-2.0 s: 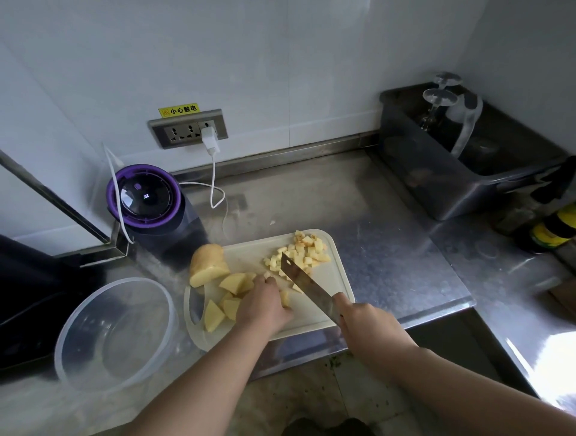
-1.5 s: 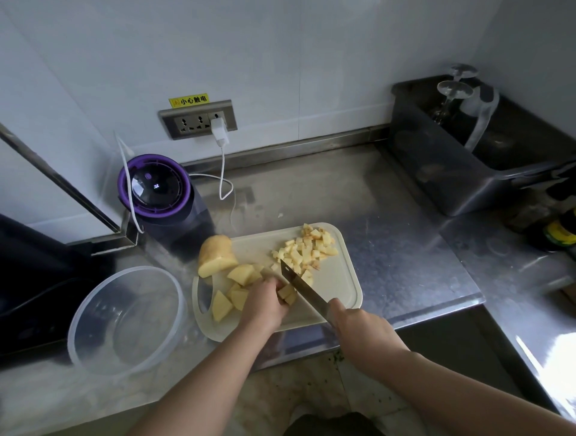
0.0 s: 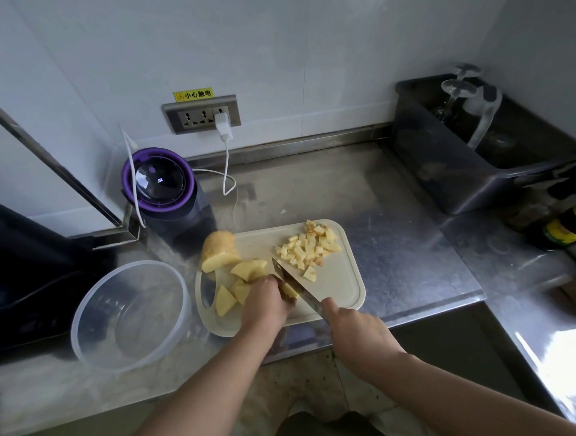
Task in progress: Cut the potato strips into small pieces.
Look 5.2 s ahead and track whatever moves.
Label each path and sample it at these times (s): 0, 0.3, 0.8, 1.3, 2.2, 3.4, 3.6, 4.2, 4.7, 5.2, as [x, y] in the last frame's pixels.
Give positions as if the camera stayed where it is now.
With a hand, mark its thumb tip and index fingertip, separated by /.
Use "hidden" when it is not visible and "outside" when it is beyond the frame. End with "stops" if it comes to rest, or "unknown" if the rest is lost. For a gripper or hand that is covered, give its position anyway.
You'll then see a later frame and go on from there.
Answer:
steel kitchen knife: [303, 291] [303, 292] [302, 293] [322, 275] [313, 278] [315, 282] [311, 288] [311, 285] [313, 280] [314, 281]
bunch of potato strips: [288, 290] [288, 290] [287, 290] [300, 277] hidden hidden hidden hidden hidden hidden
stack of potato slices: [240, 291] [240, 291] [240, 291] [240, 291] [248, 294] [283, 289] [280, 293] stops
left hand: [294, 290]/[283, 284] [294, 290]/[283, 284] [289, 289]/[280, 282] [296, 280]/[290, 267] [250, 294]/[247, 274] [282, 280]/[282, 268] [280, 281]/[279, 280] [273, 285]/[268, 270] [244, 287]/[235, 273] [250, 294]/[242, 285]
right hand: [334, 328]/[318, 300] [332, 331]/[318, 303] [330, 335]/[317, 305] [353, 307]/[343, 289] [340, 306]/[333, 288] [344, 301]/[334, 288] [342, 306]/[333, 294] [341, 305]/[332, 293] [339, 303]/[333, 287] [340, 301]/[332, 285]

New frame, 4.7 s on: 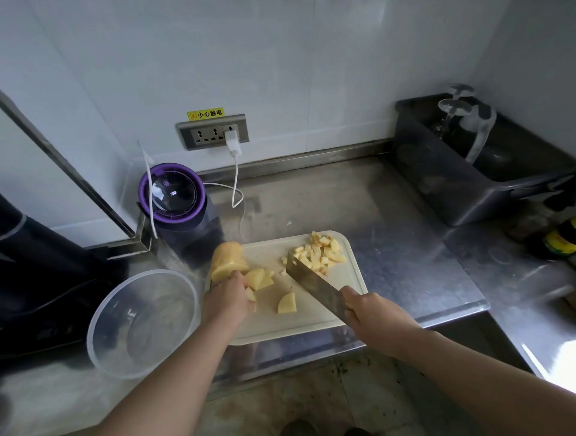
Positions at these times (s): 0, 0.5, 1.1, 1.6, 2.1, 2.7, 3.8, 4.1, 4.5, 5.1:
steel kitchen knife: [320, 289] [321, 290] [322, 288] [317, 297] [310, 299] [306, 295] [303, 299] [302, 302] [301, 305] [301, 307]
left hand: [253, 296]/[244, 282] [258, 303]/[250, 295] [286, 296]/[281, 293] [293, 300]/[281, 287] [285, 298]/[287, 305] [287, 300]/[286, 297] [285, 300]/[286, 299] [287, 300]/[286, 298] [283, 303]/[288, 298] [286, 302]/[284, 301]
right hand: [345, 312]/[339, 296] [347, 310]/[339, 294] [350, 309]/[343, 297] [340, 325]/[333, 304] [343, 331]/[330, 309] [347, 325]/[326, 304] [337, 341]/[323, 320] [332, 342]/[318, 315] stops

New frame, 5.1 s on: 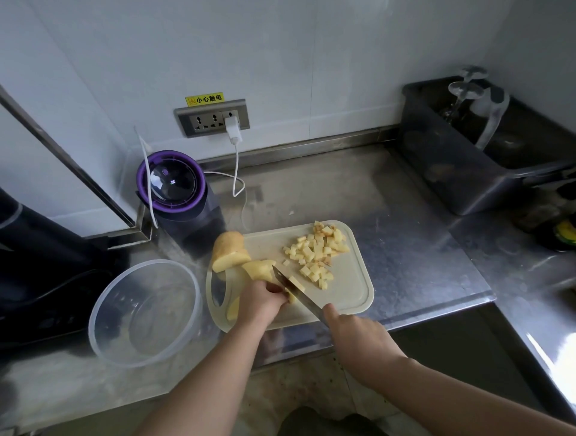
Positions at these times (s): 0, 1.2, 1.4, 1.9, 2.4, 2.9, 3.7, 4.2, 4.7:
steel kitchen knife: [303, 298] [332, 271] [335, 271] [328, 275] [312, 289] [312, 287] [311, 289] [322, 278] [322, 278]
stack of potato slices: [292, 289] [295, 292] [296, 292] [304, 288] [296, 290] [298, 289] stops
left hand: [288, 292]/[286, 291] [287, 290]/[303, 268] [288, 289]/[300, 272] [308, 292]/[295, 273] [296, 288]/[288, 279] [301, 288]/[290, 276] [296, 288]/[291, 273] [303, 289]/[300, 274] [304, 290]/[298, 274]
right hand: [332, 334]/[317, 307] [358, 310]/[348, 280] [359, 306]/[352, 281] [358, 306]/[346, 287] [348, 323]/[330, 298] [346, 321]/[329, 291] [334, 328]/[327, 297] [350, 310]/[339, 287] [347, 311]/[338, 286]

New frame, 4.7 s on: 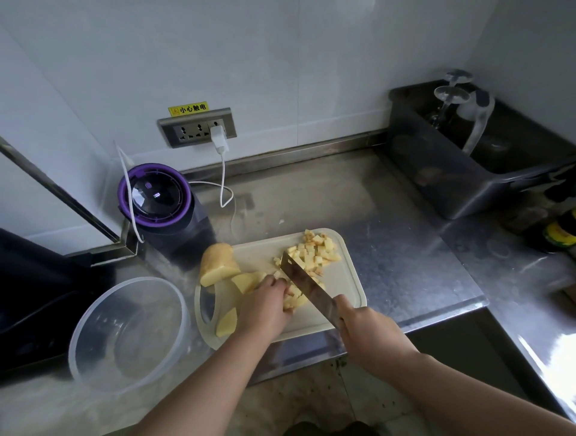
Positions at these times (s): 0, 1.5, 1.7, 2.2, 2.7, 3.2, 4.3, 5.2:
steel kitchen knife: [312, 291] [297, 305] [295, 308] [290, 312] [286, 313] [310, 297] [310, 300] [309, 293]
stack of potato slices: [292, 299] [280, 306] [279, 307] [277, 309] [276, 308] [290, 298] hidden hidden
potato wedge: [226, 323] [226, 323] [226, 323] [226, 323] [226, 323] [226, 323] [260, 312] [279, 305]
left hand: [295, 303]/[288, 286] [278, 305]/[272, 293] [278, 305]/[270, 291] [283, 309]/[273, 300] [275, 309]/[267, 302] [289, 298]/[281, 295] [269, 318]/[259, 294] [273, 293]/[264, 278]
right hand: [339, 324]/[329, 299] [332, 340]/[316, 313] [327, 344]/[313, 317] [324, 345]/[307, 318] [317, 357]/[302, 322] [335, 333]/[328, 310] [340, 324]/[334, 312] [347, 322]/[333, 304]

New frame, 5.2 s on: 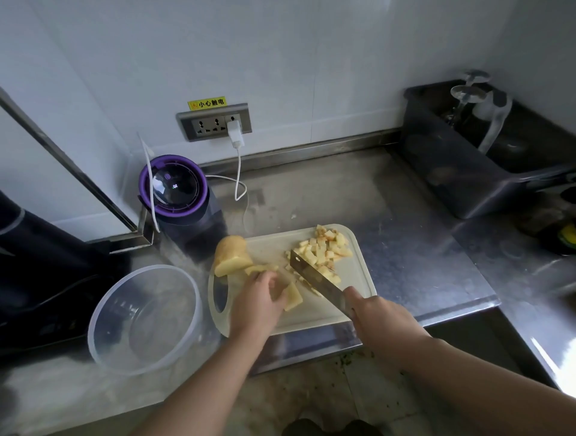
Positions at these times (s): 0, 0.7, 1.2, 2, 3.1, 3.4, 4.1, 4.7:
steel kitchen knife: [322, 285] [319, 291] [307, 294] [300, 293] [299, 296] [298, 299] [297, 298] [295, 306]
left hand: [286, 284]/[277, 269] [259, 285]/[263, 280] [291, 300]/[282, 283] [282, 292]/[279, 290] [280, 291]/[278, 288] [281, 295]/[277, 291] [279, 298]/[276, 294] [281, 300]/[275, 296]
right hand: [359, 314]/[345, 297] [351, 316]/[340, 298] [338, 330]/[325, 309] [339, 326]/[320, 299] [324, 336]/[313, 307] [329, 338]/[314, 311] [332, 336]/[316, 311] [321, 345]/[307, 308]

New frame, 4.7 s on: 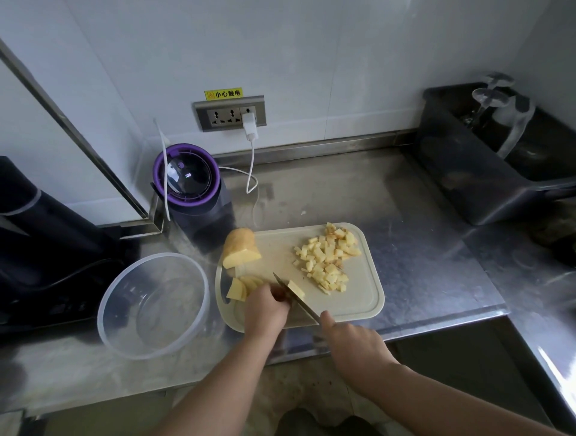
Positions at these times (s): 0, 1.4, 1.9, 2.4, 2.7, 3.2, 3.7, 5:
steel kitchen knife: [301, 302] [317, 295] [346, 271] [344, 274] [341, 276] [327, 280] [311, 291] [310, 290]
left hand: [287, 295]/[281, 291] [305, 264]/[302, 283] [285, 265]/[297, 266] [288, 287]/[305, 281] [295, 294]/[307, 278] [303, 289]/[287, 272] [287, 290]/[278, 278] [295, 289]/[278, 283]
right hand: [326, 343]/[314, 304] [355, 323]/[333, 296] [382, 301]/[366, 275] [377, 303]/[363, 279] [372, 303]/[359, 280] [358, 308]/[346, 284] [340, 326]/[329, 302] [345, 323]/[327, 293]

